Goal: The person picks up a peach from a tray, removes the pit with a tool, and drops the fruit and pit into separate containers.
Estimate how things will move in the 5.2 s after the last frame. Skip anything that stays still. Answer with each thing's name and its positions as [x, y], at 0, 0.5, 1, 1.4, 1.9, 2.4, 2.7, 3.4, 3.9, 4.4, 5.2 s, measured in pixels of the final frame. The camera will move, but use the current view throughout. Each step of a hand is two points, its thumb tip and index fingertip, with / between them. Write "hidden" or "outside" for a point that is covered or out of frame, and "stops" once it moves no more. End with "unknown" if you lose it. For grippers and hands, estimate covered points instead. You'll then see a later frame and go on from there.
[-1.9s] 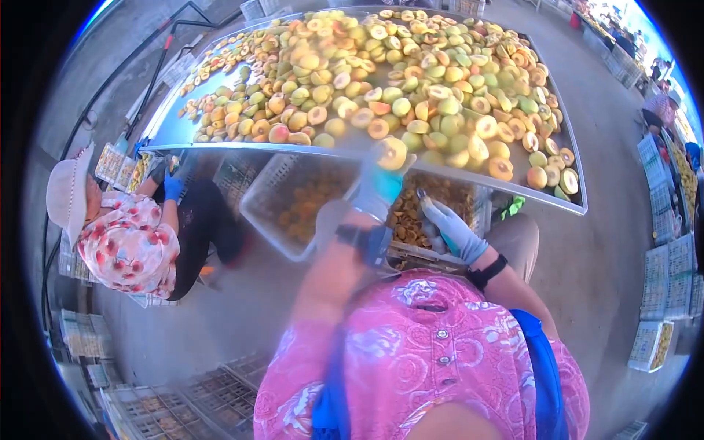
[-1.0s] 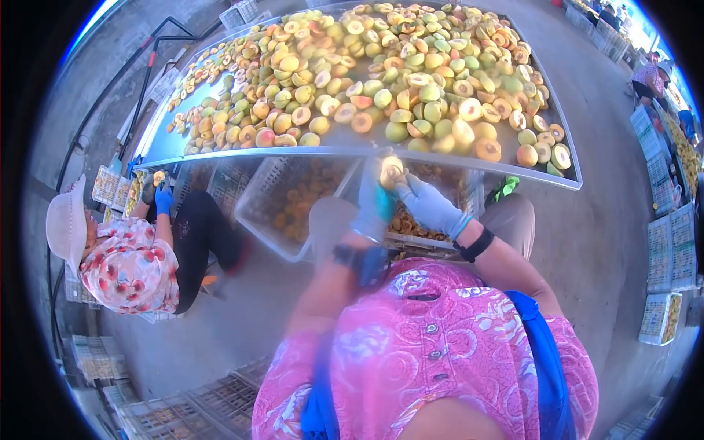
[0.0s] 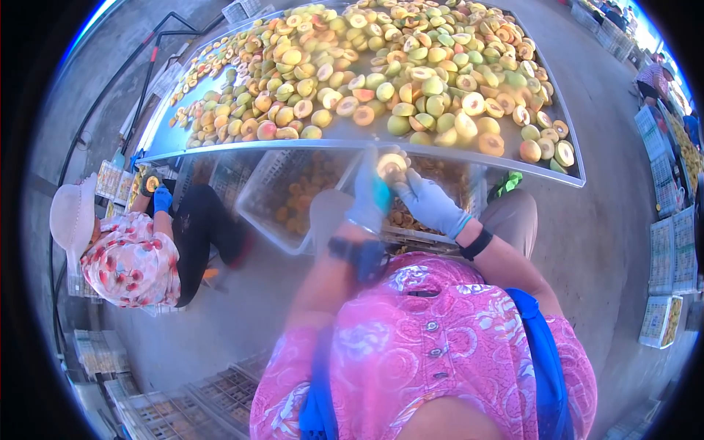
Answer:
metal pitting tool: [400, 177] [409, 175] [407, 179] [405, 186] [394, 186] [391, 191] [392, 188] [394, 199] [395, 197] [391, 207] [395, 193]
yellow peach half: [392, 167] [392, 165] [392, 175] [396, 178] [386, 172] [389, 176] [388, 175] [393, 185] [396, 183] [389, 192] [366, 186]
left hand: [369, 149]/[395, 152] [371, 151]/[390, 148] [371, 154]/[398, 161] [382, 155]/[401, 171] [372, 160]/[389, 164] [376, 165]/[391, 167] [369, 157]/[392, 165] [384, 155]/[405, 176] [379, 152]/[405, 174] [363, 162]/[397, 180] [349, 167]/[369, 171]
right hand: [397, 187]/[403, 183] [409, 186]/[412, 180] [404, 190]/[407, 182] [402, 206]/[409, 196] [392, 192]/[391, 189] [380, 215]/[382, 213] [391, 182]/[384, 204] [402, 198]/[398, 214] [399, 196]/[399, 214] [396, 207]/[396, 226] [403, 196]/[398, 215]

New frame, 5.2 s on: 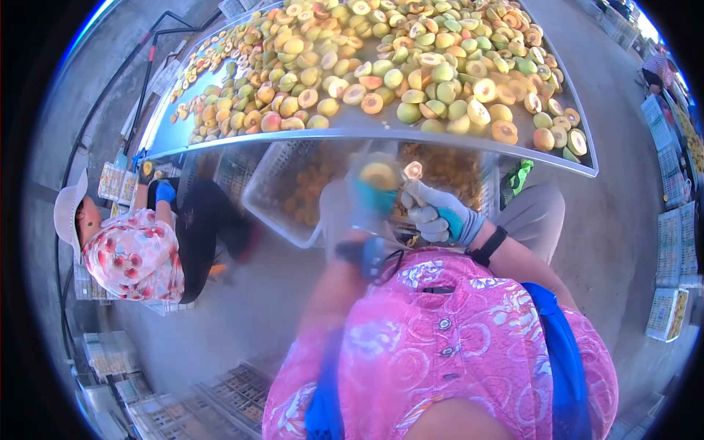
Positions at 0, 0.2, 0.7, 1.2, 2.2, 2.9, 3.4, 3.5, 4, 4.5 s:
metal pitting tool: [409, 183] [427, 178] [442, 184] [430, 162] [423, 165] [422, 167] [422, 173] [421, 173] [423, 186] [430, 169]
yellow peach half: [378, 176] [323, 160] hidden hidden hidden hidden hidden hidden hidden hidden
orange peach half: [372, 103] [372, 103] [376, 100] [390, 121] [411, 152] [416, 155] [417, 162] [416, 164] [420, 176] [352, 153]
left hand: [360, 156]/[381, 160] [307, 145]/[313, 139] [379, 108]/[372, 87] [384, 115]/[391, 112] [396, 138]/[414, 136] [392, 136]/[415, 140] [391, 139]/[419, 153] [390, 138]/[420, 152] [408, 144]/[428, 175] [331, 128]/[352, 136]
right hand: [418, 186]/[414, 206] [430, 182]/[426, 199] [441, 184]/[432, 196] [428, 167]/[423, 174] [422, 169]/[412, 175] [423, 170]/[411, 178] [426, 177]/[412, 189] [423, 176]/[410, 187] [426, 187]/[412, 205] [442, 174]/[444, 191]

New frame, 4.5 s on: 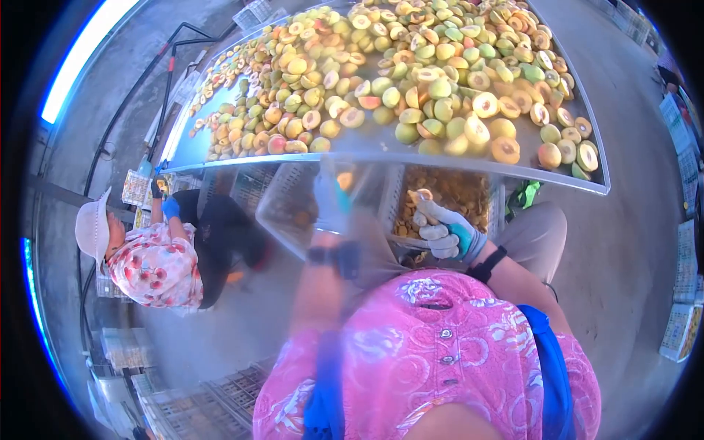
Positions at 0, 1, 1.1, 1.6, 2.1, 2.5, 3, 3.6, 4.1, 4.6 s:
metal pitting tool: [416, 198] [413, 181] [420, 185] [430, 186] [427, 191] [423, 199] [419, 204] [414, 212] [431, 196] [436, 195]
pale orange peach half: [352, 118] [395, 149] [406, 163] [419, 179] [418, 182] [419, 187] [419, 192] [417, 197] hidden hidden
left hand: [323, 158]/[345, 163] [403, 150]/[404, 140] [403, 162]/[415, 156] [402, 163]/[420, 159] [403, 163]/[417, 160] [399, 166]/[416, 170] [397, 156]/[423, 175] [400, 165]/[427, 190] [380, 144]/[369, 124] [411, 140]/[394, 116]
right hand: [430, 202]/[430, 221] [429, 187]/[418, 206] [432, 186]/[421, 201] [429, 191]/[422, 191] [424, 192]/[418, 195] [420, 204]/[411, 214] [419, 207]/[404, 215] [423, 211]/[420, 233] [441, 201]/[436, 218] [444, 198]/[433, 216]

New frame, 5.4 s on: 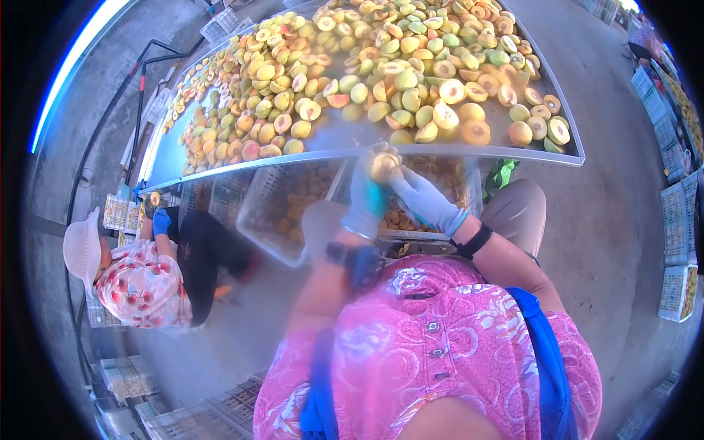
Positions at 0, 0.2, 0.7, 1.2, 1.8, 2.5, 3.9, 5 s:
metal pitting tool: [396, 172] [394, 178] [392, 193] [392, 202] [420, 179] [430, 182] [395, 188] [391, 202]
yellow-green peach half: [384, 166] [383, 169] [388, 180] [395, 193] hidden hidden hidden hidden
yellow peach half: [401, 137] [401, 137] [401, 137] [401, 137] [401, 137] [369, 122] [386, 174] [390, 190]
left hand: [366, 152]/[383, 149] [365, 153]/[382, 151] [360, 148]/[396, 164] [370, 158]/[401, 178] [402, 136]/[373, 113] [375, 139]/[357, 108] [357, 153]/[391, 158] [364, 160]/[402, 176]
right hand: [393, 176]/[386, 181] [391, 179]/[387, 186] [396, 193]/[384, 212] [400, 203]/[401, 223] [430, 182]/[423, 199] [440, 187]/[434, 204] [391, 192]/[384, 201] [404, 202]/[399, 228]

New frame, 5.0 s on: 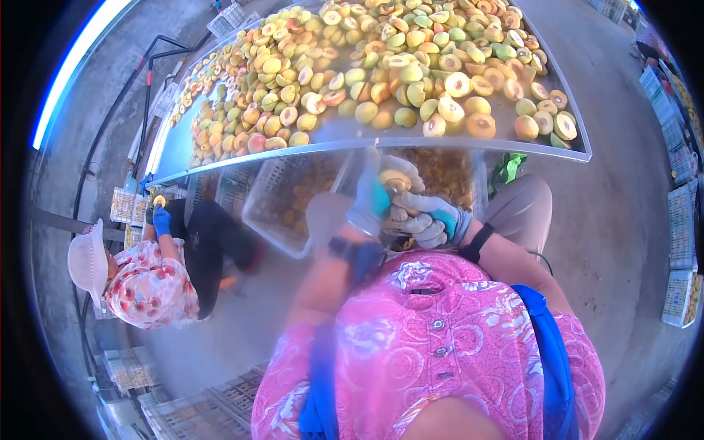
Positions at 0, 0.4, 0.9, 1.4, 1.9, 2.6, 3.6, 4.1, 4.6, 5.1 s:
metal pitting tool: [394, 194] [414, 174] [413, 176] [399, 158] [387, 167] [389, 189] [427, 176] [426, 171] [411, 161] [401, 165]
yellow peach half: [366, 111] [366, 111] [369, 108] [371, 144] [375, 160] [381, 174] [330, 166] hidden hidden hidden
orange peach half: [382, 119] [382, 119] [382, 119] [382, 119] [382, 119] [382, 119] [382, 119] [385, 118] [385, 141] [391, 157]
left hand: [368, 151]/[405, 168] [311, 139]/[306, 135] [378, 111]/[359, 98] [365, 141]/[375, 133] [364, 152]/[382, 151] [355, 153]/[384, 160] [311, 150]/[326, 149] [394, 125]/[381, 112] [377, 132]/[390, 125] [379, 149]/[394, 144]
right hand: [406, 194]/[401, 220] [425, 180]/[421, 196] [424, 179]/[416, 195] [397, 166]/[396, 180] [384, 173]/[385, 172] [388, 190]/[383, 205] [434, 177]/[425, 191] [432, 172]/[433, 194] [409, 174]/[402, 181] [400, 170]/[395, 176]

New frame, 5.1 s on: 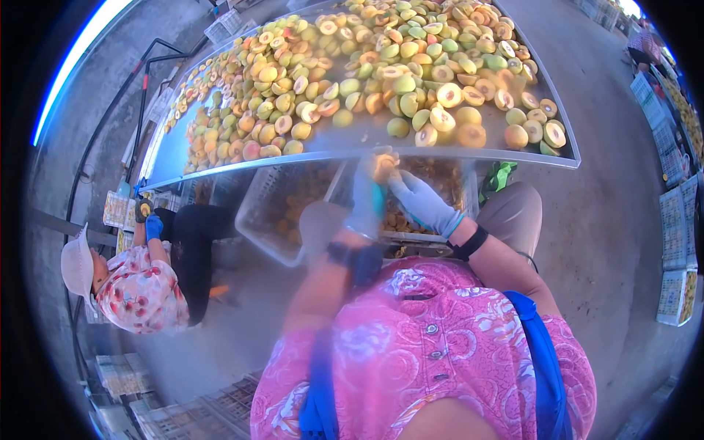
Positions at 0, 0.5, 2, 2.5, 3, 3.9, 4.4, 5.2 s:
metal pitting tool: [394, 174] [396, 195] [411, 163] [384, 165] [381, 182] [379, 214] [416, 186] [422, 176]
orange peach half: [384, 166] [387, 182] hidden hidden hidden hidden hidden hidden
green peach half: [398, 128] [398, 128] [381, 124] [369, 165] [372, 174] [336, 185] hidden hidden
pale yellow peach half: [426, 135] [426, 135] [426, 135] [426, 135] [426, 135] [426, 135] [422, 139] [383, 153]
left hand: [373, 158]/[387, 153] [371, 154]/[394, 177] [377, 119]/[382, 111] [353, 158]/[367, 150] [354, 163]/[375, 161] [301, 174]/[323, 171] [417, 134]/[399, 134] [390, 146]/[388, 138]
right hand: [393, 178]/[387, 184] [397, 195]/[389, 209] [417, 168]/[410, 183] [382, 175]/[378, 182] [378, 187]/[375, 198] [405, 210]/[406, 237] [421, 190]/[420, 204] [419, 185]/[410, 186]

